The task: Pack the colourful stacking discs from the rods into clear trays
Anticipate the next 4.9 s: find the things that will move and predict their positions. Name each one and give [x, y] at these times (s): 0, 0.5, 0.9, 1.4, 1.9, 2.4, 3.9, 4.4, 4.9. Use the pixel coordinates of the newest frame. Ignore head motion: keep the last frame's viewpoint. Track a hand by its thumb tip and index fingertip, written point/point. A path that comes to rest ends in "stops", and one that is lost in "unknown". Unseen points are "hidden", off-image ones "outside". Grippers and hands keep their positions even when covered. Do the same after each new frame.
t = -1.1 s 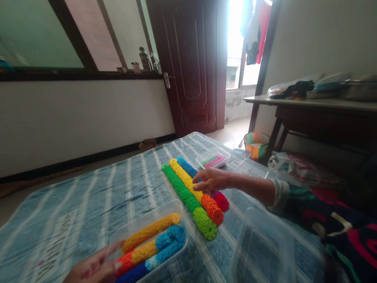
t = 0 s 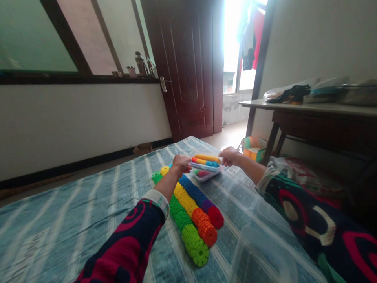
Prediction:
clear plastic lid: hidden [283, 208] [283, 208] [289, 210] [305, 192] [212, 150] [210, 157] stops
left hand: [193, 158]/[191, 160] [192, 159]/[191, 164] [175, 184]/[174, 185] [165, 217]/[165, 216] [164, 225]/[166, 222] [165, 229]/[167, 224] [166, 227]/[168, 223] [168, 225]/[168, 219] [170, 228]/[169, 221]
right hand: [217, 156]/[218, 159] [233, 155]/[233, 157] [302, 207]/[300, 209] [313, 236]/[307, 241] [334, 214]/[333, 216] [235, 155]/[236, 155] [225, 167]/[225, 165] unknown

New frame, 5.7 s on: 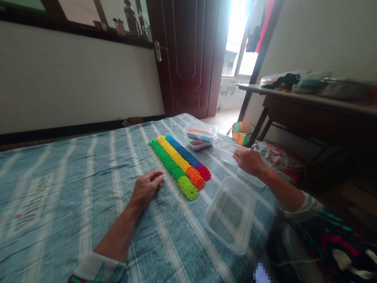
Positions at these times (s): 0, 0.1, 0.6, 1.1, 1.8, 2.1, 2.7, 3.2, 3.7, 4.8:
clear plastic tray: [231, 213] [231, 213] [231, 213] [232, 210] [200, 224] [160, 233] [121, 222] [114, 218] [109, 224] [119, 229]
clear plastic tray: hidden hidden hidden [234, 215] [239, 193] [237, 200] [237, 195] [240, 197] stops
left hand: [165, 177]/[164, 175] [165, 177]/[164, 175] [195, 202]/[192, 206] [210, 227]/[210, 213] [172, 246]/[173, 236] [117, 277]/[116, 267] [78, 270]/[74, 265] [70, 262]/[64, 260] [56, 268]/[54, 258] [79, 214]/[81, 210]
right hand: [234, 157]/[236, 160] [235, 157]/[237, 160] [226, 231]/[235, 226] [224, 244]/[235, 256] [263, 222]/[261, 226] [255, 227]/[253, 233] [253, 222]/[252, 228] [255, 232]/[248, 222] [189, 237]/[189, 242] [184, 214]/[185, 226]

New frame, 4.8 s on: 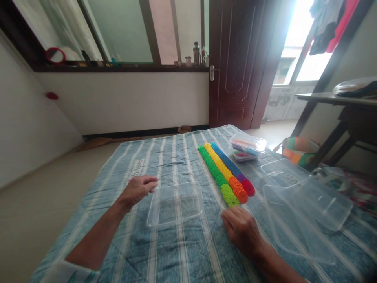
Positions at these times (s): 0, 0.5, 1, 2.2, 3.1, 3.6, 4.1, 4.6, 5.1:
left hand: [160, 184]/[160, 182] [204, 172]/[210, 169] [209, 171]/[214, 170] unknown
right hand: [227, 214]/[227, 226] [229, 211]/[226, 218] [230, 210]/[228, 218] [234, 207]/[232, 215] [238, 204]/[227, 193] [237, 203]/[226, 192] [238, 204]/[226, 190] [238, 204]/[226, 190] [238, 204]/[230, 195]

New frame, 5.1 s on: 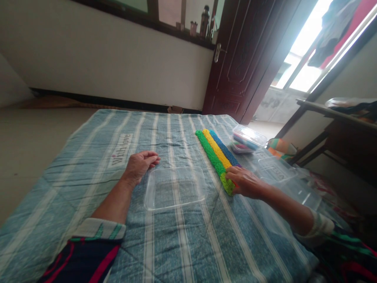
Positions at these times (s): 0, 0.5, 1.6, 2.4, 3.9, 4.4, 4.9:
clear plastic tray: [174, 188] [174, 188] [181, 199] [180, 204] [183, 200] stops
bunch of lime green discs: [229, 186] [228, 188] [165, 205] [162, 207] [160, 200] stops
left hand: [159, 158]/[157, 156] [159, 158]/[158, 156] [158, 182]/[159, 186] [163, 205]/[163, 176] [160, 194]/[161, 179] stops
right hand: [233, 192]/[227, 183] [232, 191]/[231, 188] [172, 200]/[166, 208] [172, 202]/[164, 209] [236, 179]/[234, 182] [229, 174]/[224, 171] [224, 157]/[217, 155]

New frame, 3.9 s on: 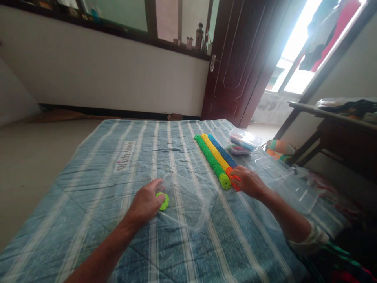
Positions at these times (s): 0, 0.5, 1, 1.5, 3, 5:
bunch of lime green discs: [225, 182] [225, 182] [225, 182] [225, 182] [224, 179] [171, 211]
right hand: [234, 179]/[233, 182] [227, 174]/[223, 172] [223, 159]/[216, 157] [223, 156]/[215, 155] [228, 185]/[222, 176] [178, 209]/[168, 205]

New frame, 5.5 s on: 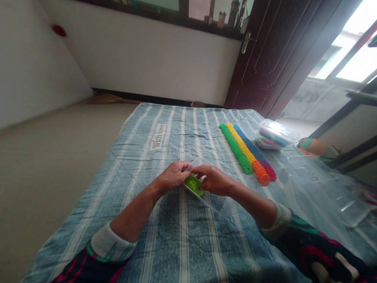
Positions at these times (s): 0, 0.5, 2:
clear plastic tray: [207, 191] [206, 188] [212, 184]
left hand: [193, 176]/[196, 176] [199, 176]/[197, 163] [195, 180]/[193, 158]
right hand: [204, 187]/[190, 178] [199, 184]/[188, 179] [249, 168]/[243, 160]

